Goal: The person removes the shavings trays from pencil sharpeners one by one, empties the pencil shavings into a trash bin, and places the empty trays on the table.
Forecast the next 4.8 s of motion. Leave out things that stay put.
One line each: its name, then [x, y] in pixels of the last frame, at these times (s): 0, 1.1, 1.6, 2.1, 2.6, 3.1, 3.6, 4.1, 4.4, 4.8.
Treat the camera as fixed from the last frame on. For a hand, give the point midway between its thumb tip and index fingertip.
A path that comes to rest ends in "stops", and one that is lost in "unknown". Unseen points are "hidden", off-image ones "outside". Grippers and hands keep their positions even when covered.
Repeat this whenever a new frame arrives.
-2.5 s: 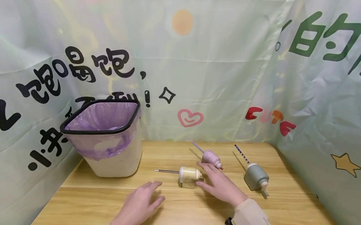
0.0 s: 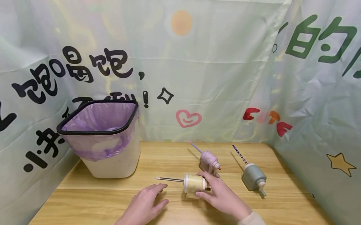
yellow pencil sharpener with black pencil: [194, 184] [191, 188] stops
clear yellowish shavings tray: [192, 194] [186, 198] [184, 200] [184, 200] [184, 200] [184, 200] [184, 200] stops
left hand: [171, 196] [184, 195] stops
right hand: [198, 187] [194, 191] [191, 192] stops

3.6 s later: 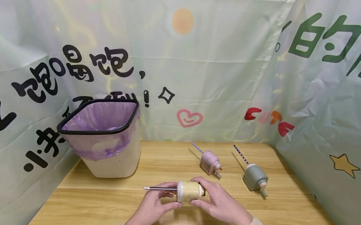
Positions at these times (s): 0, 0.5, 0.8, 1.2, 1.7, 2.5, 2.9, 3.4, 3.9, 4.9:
yellow pencil sharpener with black pencil: [190, 191] [189, 190] [190, 190] [190, 190] [193, 186] [199, 180] stops
clear yellowish shavings tray: [184, 201] [184, 201] [183, 200] [182, 199] [179, 193] [172, 184] [170, 180] [165, 177] [162, 171] [144, 154]
left hand: [184, 195] [184, 195] [184, 196] [183, 195] [179, 193] [171, 184] [168, 181] [163, 177] [159, 172] [139, 156]
right hand: [192, 194] [192, 194] [192, 194] [192, 193] [196, 188] [202, 181] [204, 180] [203, 182] [203, 181] [195, 161]

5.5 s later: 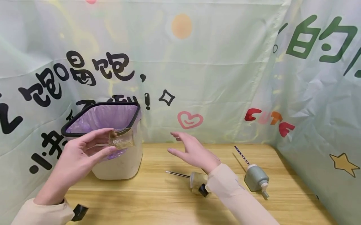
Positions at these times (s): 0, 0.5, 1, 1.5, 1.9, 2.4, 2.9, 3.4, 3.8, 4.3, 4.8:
clear yellowish shavings tray: [122, 139] [102, 127] [91, 120] [91, 116] [94, 115] [98, 115] [100, 114] [102, 115] [101, 115] [100, 116] [98, 114]
left hand: [117, 141] [96, 128] [84, 121] [86, 115] [91, 115] [96, 114] [99, 114] stops
right hand: [172, 142] [147, 139] [131, 138] [125, 132] stops

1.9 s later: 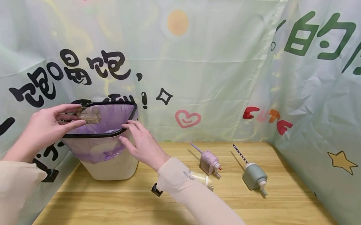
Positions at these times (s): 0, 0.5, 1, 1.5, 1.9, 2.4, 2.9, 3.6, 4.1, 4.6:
clear yellowish shavings tray: [90, 116] [93, 115] stops
left hand: [86, 115] [91, 114] [94, 114] [97, 115] [96, 115] stops

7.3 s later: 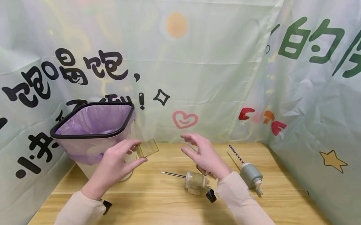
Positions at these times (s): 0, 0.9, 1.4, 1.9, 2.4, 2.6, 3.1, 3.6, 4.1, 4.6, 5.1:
clear yellowish shavings tray: [147, 149] [162, 180] [166, 187] [170, 190] [172, 191] stops
purple pencil sharpener with purple pencil: [203, 167] [203, 167] [203, 167] [203, 167] [203, 167] [203, 167] [210, 158] [209, 158] [209, 159] [209, 158] [212, 151]
left hand: [146, 153] [161, 185] [166, 193] [169, 196] [171, 197] [172, 197] [173, 197] [169, 196] [162, 189] [160, 179] [162, 172]
right hand: [184, 143] [196, 147] [202, 149] [207, 150] [211, 153] [211, 154] [211, 157] [209, 159] [209, 160] [210, 159] [213, 151]

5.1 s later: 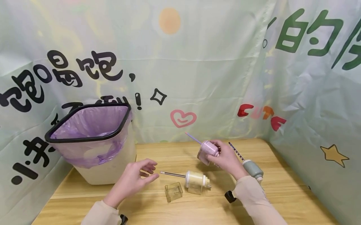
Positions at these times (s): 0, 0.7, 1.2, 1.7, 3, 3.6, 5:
purple pencil sharpener with purple pencil: [208, 152] [202, 149] [198, 149] [195, 150] [187, 156] [185, 159] [184, 162]
left hand: [161, 173] [165, 166] [168, 163] [171, 161] [178, 160] [178, 163] [178, 168]
right hand: [212, 149] [206, 147] [202, 147] [199, 147] [189, 154] [186, 158] [184, 161]

